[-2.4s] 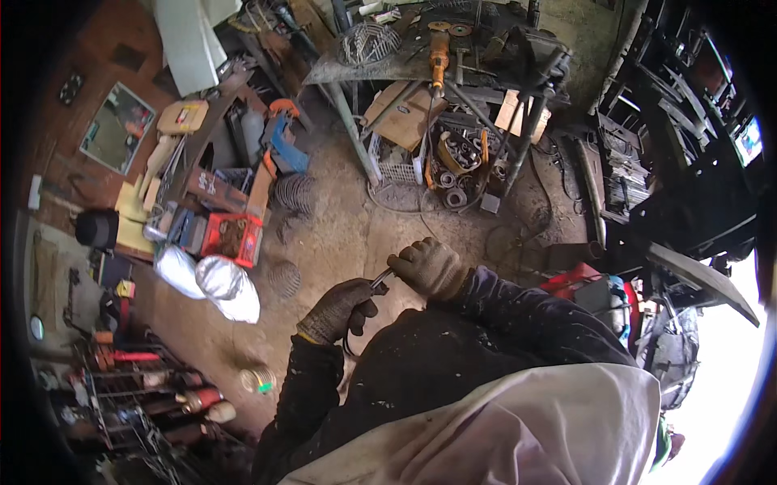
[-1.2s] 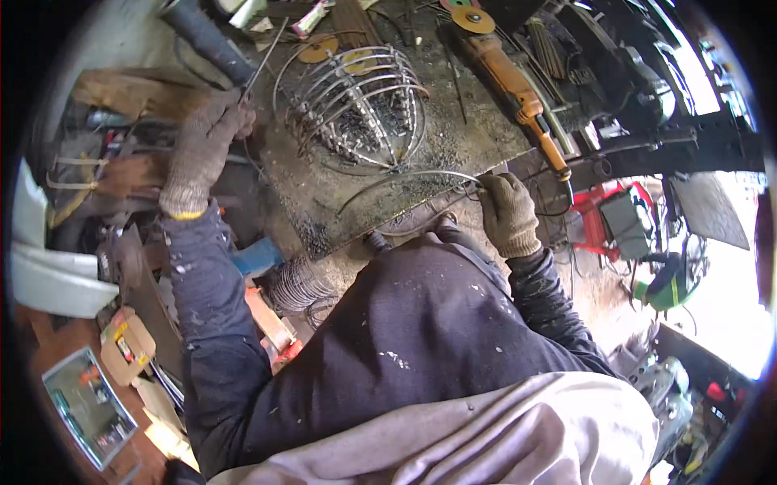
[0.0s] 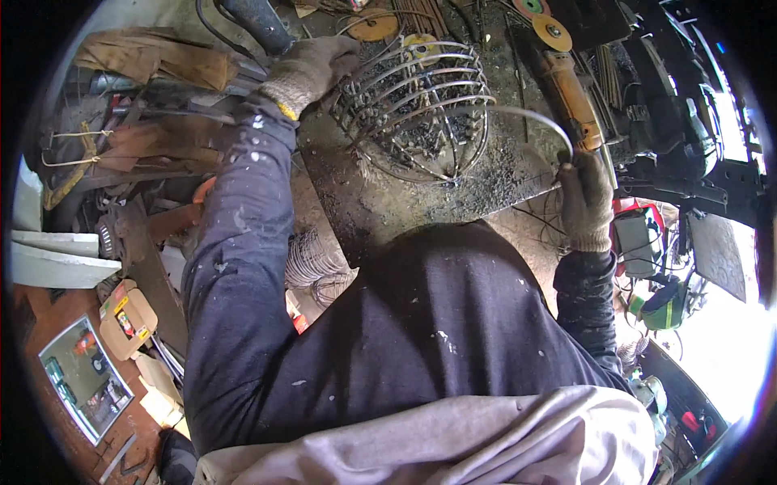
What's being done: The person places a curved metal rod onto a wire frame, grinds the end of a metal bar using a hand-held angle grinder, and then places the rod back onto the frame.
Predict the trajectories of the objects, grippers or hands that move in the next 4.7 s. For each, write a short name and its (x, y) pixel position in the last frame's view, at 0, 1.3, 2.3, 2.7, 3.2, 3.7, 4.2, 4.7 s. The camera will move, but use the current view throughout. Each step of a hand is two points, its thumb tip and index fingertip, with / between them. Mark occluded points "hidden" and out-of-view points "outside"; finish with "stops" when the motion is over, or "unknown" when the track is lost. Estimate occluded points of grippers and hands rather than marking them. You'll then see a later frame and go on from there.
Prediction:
curved grey metal rod: (467, 108) (496, 128) (454, 154) (436, 151) (469, 137) (494, 121) (477, 103) (529, 84)
curved rusty metal rod: (346, 75) (416, 110) (392, 53) (402, 92) (455, 122) (478, 107) (468, 102) (519, 72)
left hand: (353, 59)/(349, 46) (410, 122)/(401, 98) (360, 98)/(351, 95) (370, 137)/(361, 139) (411, 165)/(418, 158) (389, 157)/(398, 183) (435, 130)/(463, 135) (470, 106)/(487, 119)
right hand: (567, 168)/(566, 157) (574, 172)/(576, 160) (524, 171)/(522, 161) (524, 174)/(520, 162) (536, 150)/(540, 127) (553, 156)/(543, 125) (565, 120)/(554, 109) (555, 141)/(579, 118)

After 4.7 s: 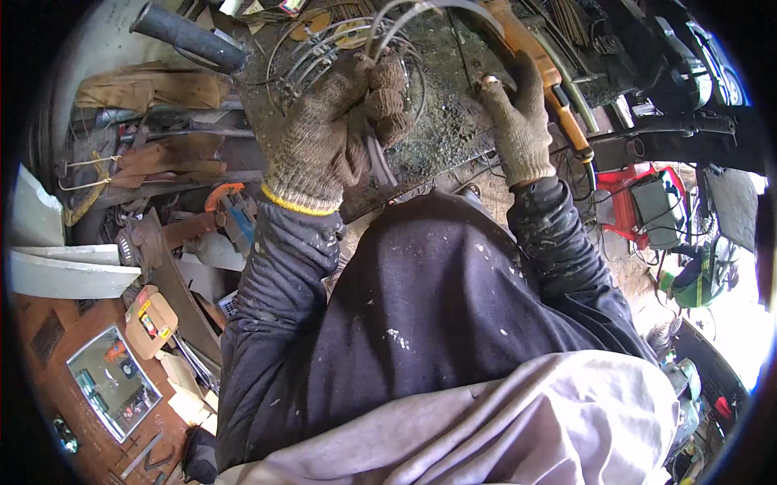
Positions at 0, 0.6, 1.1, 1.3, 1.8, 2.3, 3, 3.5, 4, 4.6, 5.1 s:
curved grey metal rod: (398, 24) (354, 68) (356, 66) (363, 63) (368, 78) (292, 104) (308, 91) (298, 80) (358, 15) outside hidden
curved rusty metal rod: (381, 17) (358, 61) (361, 60) (368, 58) (373, 73) (280, 82) (314, 66) (292, 64) (262, 95) (230, 94) (312, 141)
left hand: (344, 66)/(364, 71) (339, 48)/(354, 32) (324, 34)/(360, 11) (323, 29)/(353, 8) (320, 29)/(346, 11) (248, 29)/(298, 13) (270, 80)/(323, 47) (254, 39)/(297, 18) (228, 52)/(249, 44) (221, 132)/(232, 125) (320, 162)/(329, 177)
right hand: (485, 79)/(520, 54) (410, 159)/(416, 113) (406, 147)/(396, 137) (410, 148)/(393, 151) (409, 166)/(399, 158) (442, 160)/(426, 136) (439, 140)/(421, 122) (418, 153)/(407, 135) (429, 121)/(414, 118) outside (341, 138)/(323, 84)

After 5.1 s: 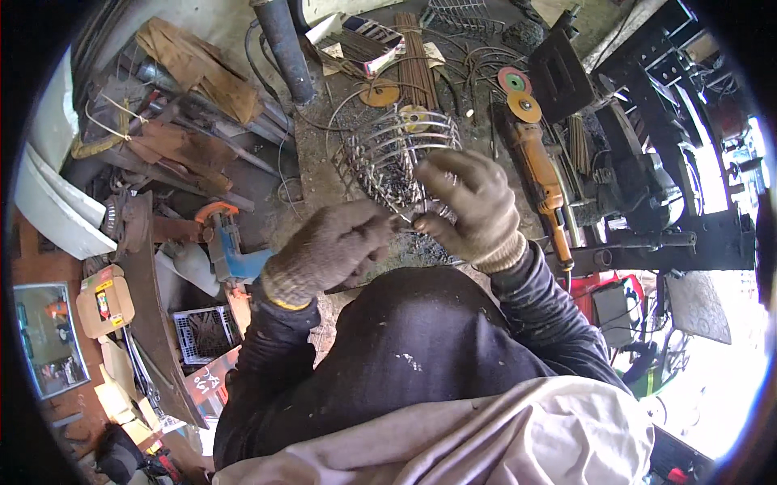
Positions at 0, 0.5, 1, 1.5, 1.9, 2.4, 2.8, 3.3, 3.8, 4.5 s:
curved rusty metal rod: (391, 207) (420, 158) (401, 154) (403, 151) (400, 152) (397, 152) (403, 154) (407, 160) (419, 165) (419, 167)
left hand: (390, 227)/(387, 240) (351, 224)/(348, 212) (356, 204)/(346, 188) (359, 198)/(341, 185) (342, 197)/(332, 189) (350, 203)/(337, 197) (349, 200)/(338, 192) (347, 198)/(338, 189) (389, 174)/(382, 160) (375, 176)/(372, 161)
right hand: (418, 215)/(423, 168) (500, 188)/(498, 183) (459, 161)/(463, 148) (482, 182)/(490, 162) (461, 165)/(462, 153) (460, 165)/(459, 156) (469, 172)/(465, 158) stops

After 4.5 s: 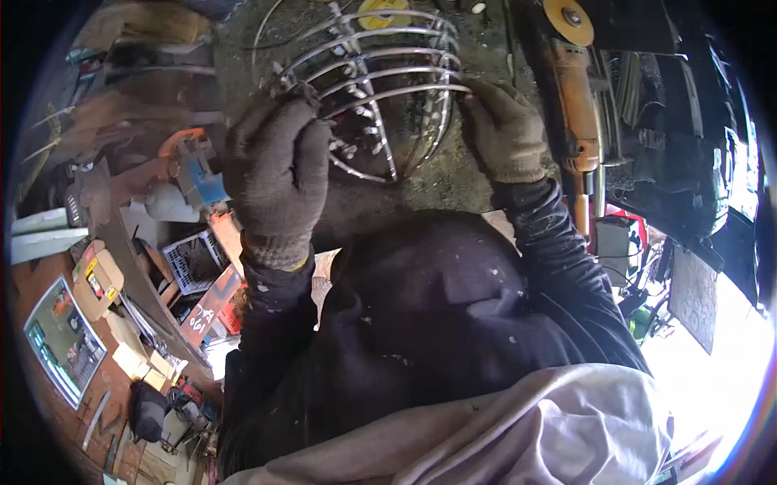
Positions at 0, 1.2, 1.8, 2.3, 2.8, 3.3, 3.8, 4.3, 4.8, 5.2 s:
curved rusty metal rod: (388, 93) (371, 74) (369, 72) (362, 75) (366, 74) (369, 75) (381, 125) (441, 151) (446, 155) (461, 122)
orange angle grinder: (578, 109) (578, 109) (578, 109) (578, 109) (578, 109) (578, 109) (578, 109) (578, 109) (563, 107) (585, 126)
left hand: (313, 122)/(305, 101) (289, 146)/(273, 137) (285, 144)/(270, 137) (286, 148)/(278, 137) (294, 144)/(277, 138) (295, 143)/(279, 137) (313, 207)/(296, 156) (410, 152)/(413, 141) (459, 148)/(448, 128) (452, 120)/(444, 103)
right hand: (472, 99)/(469, 83) (473, 96)/(473, 71) (481, 93)/(477, 72) (474, 87)/(479, 71) (473, 89)/(478, 69) (474, 88)/(478, 71) (501, 136)/(500, 115) (574, 209)/(597, 198) (543, 195)/(537, 196) (551, 240)/(553, 216)

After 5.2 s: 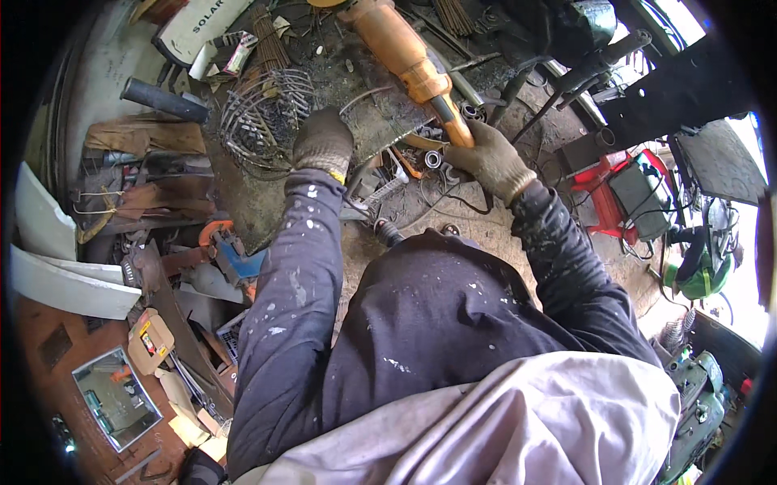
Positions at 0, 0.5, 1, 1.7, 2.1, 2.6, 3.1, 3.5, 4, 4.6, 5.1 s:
orange angle grinder: (403, 58) (450, 54) (398, 51) (419, 89) (437, 86) (492, 118) (483, 216) (458, 237) (442, 213) (437, 207) (436, 205)
left hand: (336, 122)/(333, 117) (332, 106)/(328, 104) (471, 134)/(463, 100) (474, 176)/(475, 134) (490, 164)/(484, 130) (502, 205)/(490, 153) (365, 175)/(371, 167) (399, 137)/(411, 131) (390, 142)/(392, 130) stops
right hand: (443, 153)/(452, 142) (471, 189)/(480, 159) (459, 184)/(482, 159) (446, 216)/(443, 180) (466, 203)/(460, 165) (459, 144)/(483, 111) (469, 219)/(504, 193) (443, 245)/(471, 222) (422, 228)/(448, 205) (418, 222)/(442, 201) (417, 220)/(441, 199)

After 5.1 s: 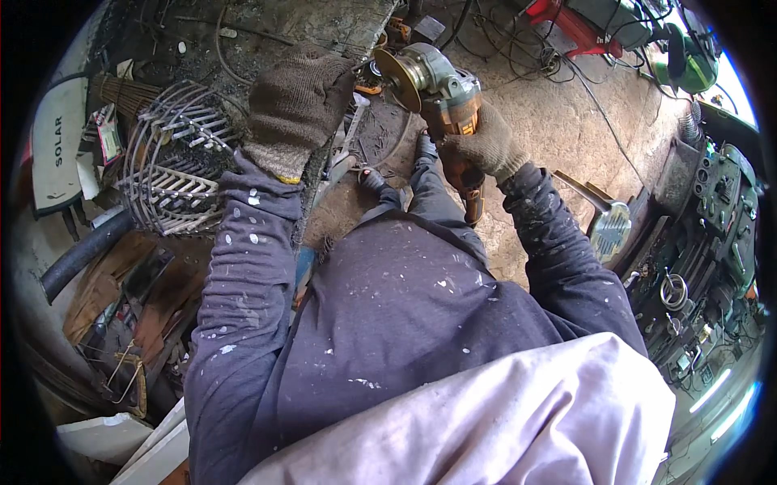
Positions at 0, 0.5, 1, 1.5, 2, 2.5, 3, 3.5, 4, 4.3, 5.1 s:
curved rusty metal rod: (257, 87) (258, 86) (258, 85) (262, 83) (257, 86) (255, 88) (256, 87) (256, 86) (259, 85) (250, 96) (234, 77)
orange angle grinder: (452, 115) (451, 115) (448, 115) (449, 112) (447, 115) (448, 113) (448, 115) (451, 109) (465, 115) (485, 119) (491, 122)
left hand: (356, 73)/(347, 58) (359, 73)/(349, 58) (357, 72)/(351, 56) (358, 71)/(356, 52) (354, 73)/(347, 55) (355, 71)/(352, 52) (360, 68)/(357, 47) (360, 66)/(356, 50) (350, 74)/(346, 59) (345, 110)/(346, 98) (205, 11)/(197, 14)
right hand: (436, 144)/(443, 103) (432, 142)/(442, 100) (427, 147)/(434, 105) (434, 141)/(437, 104) (432, 142)/(441, 111) (431, 139)/(436, 105) (436, 143)/(444, 112) (430, 140)/(436, 102) (448, 141)/(455, 106) (465, 143)/(473, 114) (475, 146)/(481, 116)

